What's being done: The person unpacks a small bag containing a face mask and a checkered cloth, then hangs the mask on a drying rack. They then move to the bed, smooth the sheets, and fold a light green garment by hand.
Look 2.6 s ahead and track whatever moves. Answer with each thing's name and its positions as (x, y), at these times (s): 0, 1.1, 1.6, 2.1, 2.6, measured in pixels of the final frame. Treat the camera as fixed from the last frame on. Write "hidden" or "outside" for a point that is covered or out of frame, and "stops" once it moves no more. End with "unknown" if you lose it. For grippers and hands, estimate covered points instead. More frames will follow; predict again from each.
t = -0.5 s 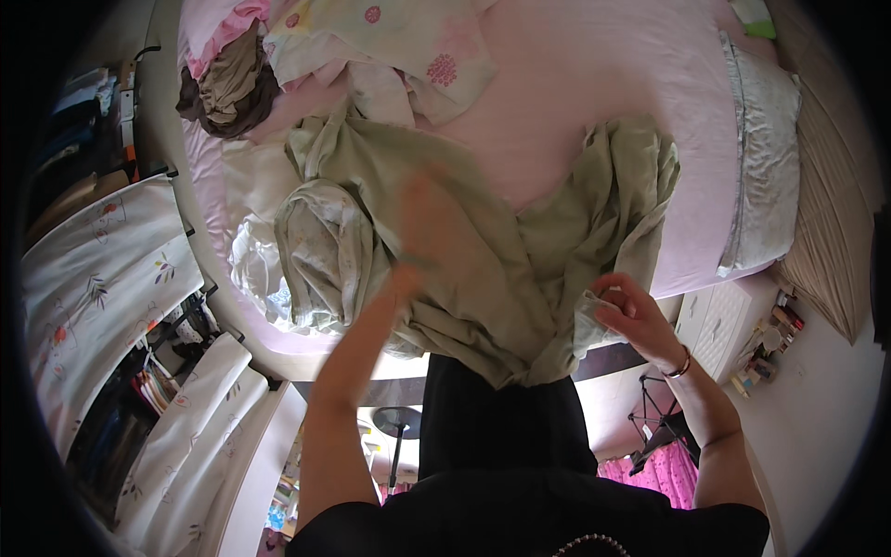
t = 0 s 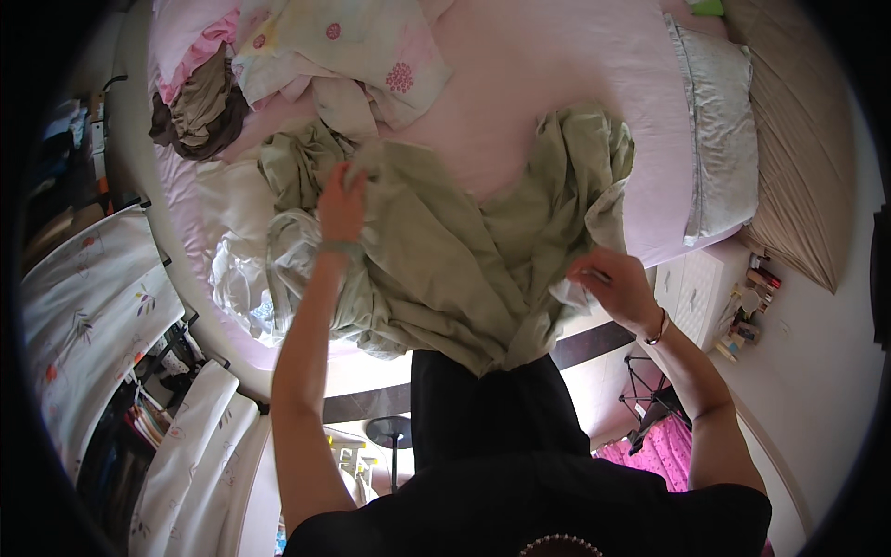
light green cloth: (452, 258) (484, 325) outside outside outside

